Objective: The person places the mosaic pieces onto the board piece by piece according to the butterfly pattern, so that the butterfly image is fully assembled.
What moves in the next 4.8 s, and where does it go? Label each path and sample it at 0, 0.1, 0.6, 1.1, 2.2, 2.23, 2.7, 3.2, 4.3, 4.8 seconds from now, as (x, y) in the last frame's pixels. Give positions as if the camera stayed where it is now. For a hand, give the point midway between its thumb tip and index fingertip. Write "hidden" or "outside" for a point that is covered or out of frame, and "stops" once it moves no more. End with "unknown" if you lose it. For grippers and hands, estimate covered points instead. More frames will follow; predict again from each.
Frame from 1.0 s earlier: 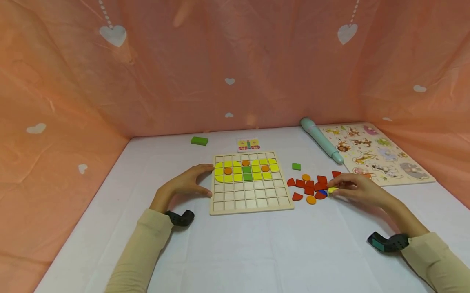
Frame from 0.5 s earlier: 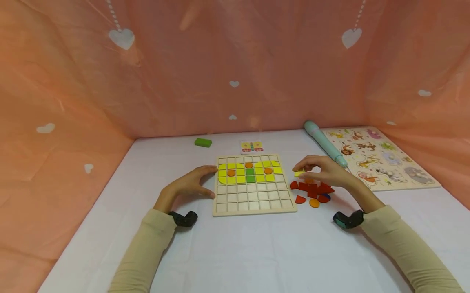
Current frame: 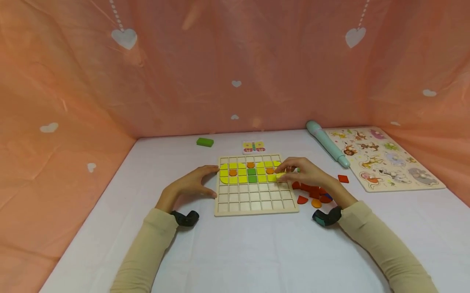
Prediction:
red quarter-circle tile: (296, 186) (296, 186) (296, 186) (296, 186) (296, 186) (296, 186) (295, 186) (282, 174) (223, 189) (223, 190)
right hand: (276, 176) (277, 176) (277, 178) (277, 178) (290, 168) (291, 169) (291, 186) (277, 175) (218, 189) (218, 190)

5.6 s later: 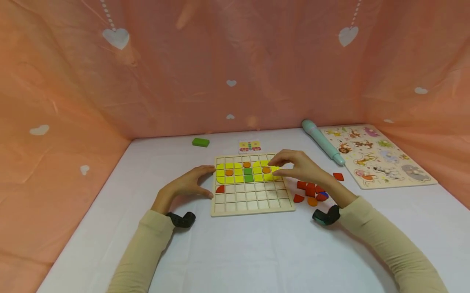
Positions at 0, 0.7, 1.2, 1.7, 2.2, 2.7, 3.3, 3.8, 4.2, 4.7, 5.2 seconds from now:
red square tile: (301, 186) (302, 185) (295, 176) (240, 176) (231, 188) stops
red square tile: (323, 181) (323, 181) (323, 181) (323, 181) (323, 181) (323, 181) (323, 181) (323, 181) (323, 181) (322, 179) (279, 163)
right hand: (268, 170) (297, 186) (289, 178) (236, 176) (224, 188) (222, 190) (256, 165) (318, 169) (322, 181) (318, 179) (275, 164)

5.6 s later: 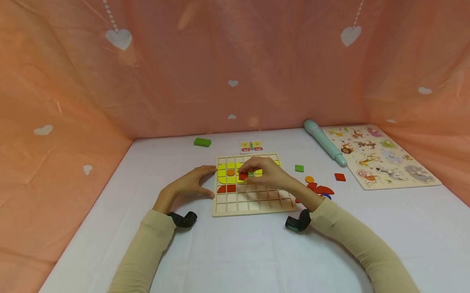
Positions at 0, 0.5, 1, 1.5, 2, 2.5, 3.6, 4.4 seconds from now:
red square tile: (243, 176) (242, 187) stops
green square tile: (299, 168) (299, 168) (299, 168) (299, 168) (299, 168) (299, 168) (262, 169) (251, 187)
right hand: (239, 177) (236, 189) (237, 189) (236, 188) (237, 185) (288, 157) (257, 170) (244, 188)

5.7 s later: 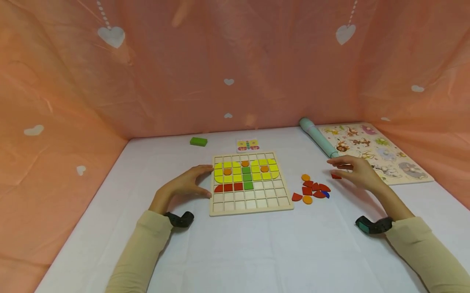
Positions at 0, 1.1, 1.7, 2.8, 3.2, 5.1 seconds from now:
red square tile: (336, 176) (306, 166) (260, 180) (258, 185) stops
right hand: (327, 166) (300, 166) (254, 181) (253, 185) (253, 186) (303, 192)

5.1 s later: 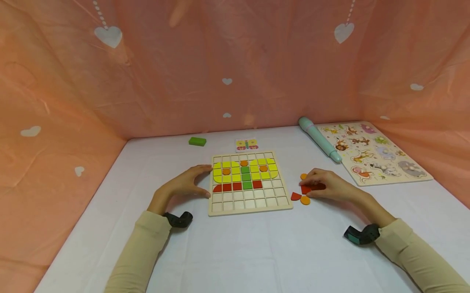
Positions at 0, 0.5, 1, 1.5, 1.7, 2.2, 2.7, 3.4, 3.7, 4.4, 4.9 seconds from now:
red square tile: (306, 190) (301, 181) (270, 176) (267, 183) stops
red quarter-circle tile: (308, 183) (308, 183) (308, 183) (308, 183) (308, 183) (308, 183) (307, 183) (304, 180) (296, 176) (276, 182) (276, 182)
right hand: (302, 191) (297, 183) (267, 177) (263, 185) (263, 184) (284, 167) (305, 181) (300, 183) (291, 178) (270, 184) (271, 184)

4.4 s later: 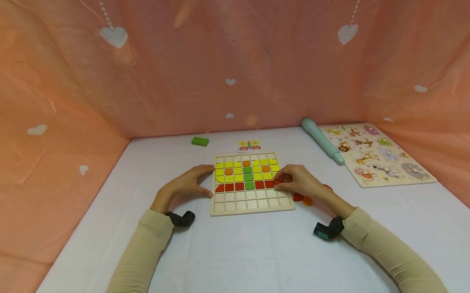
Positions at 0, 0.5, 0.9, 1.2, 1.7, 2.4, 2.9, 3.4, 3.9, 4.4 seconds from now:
red quarter-circle tile: (297, 197) (297, 197) (297, 197) (297, 197) (297, 197) (292, 189) (281, 191) stops
orange round tile: (308, 201) (308, 201) (308, 201) (308, 201) (308, 201) (308, 201) (308, 201) (308, 201) (308, 201) (297, 197)
right hand: (272, 185) (274, 184) (275, 185) (276, 183) (294, 196) (288, 191) (277, 192) (278, 193) (297, 199) (291, 198)

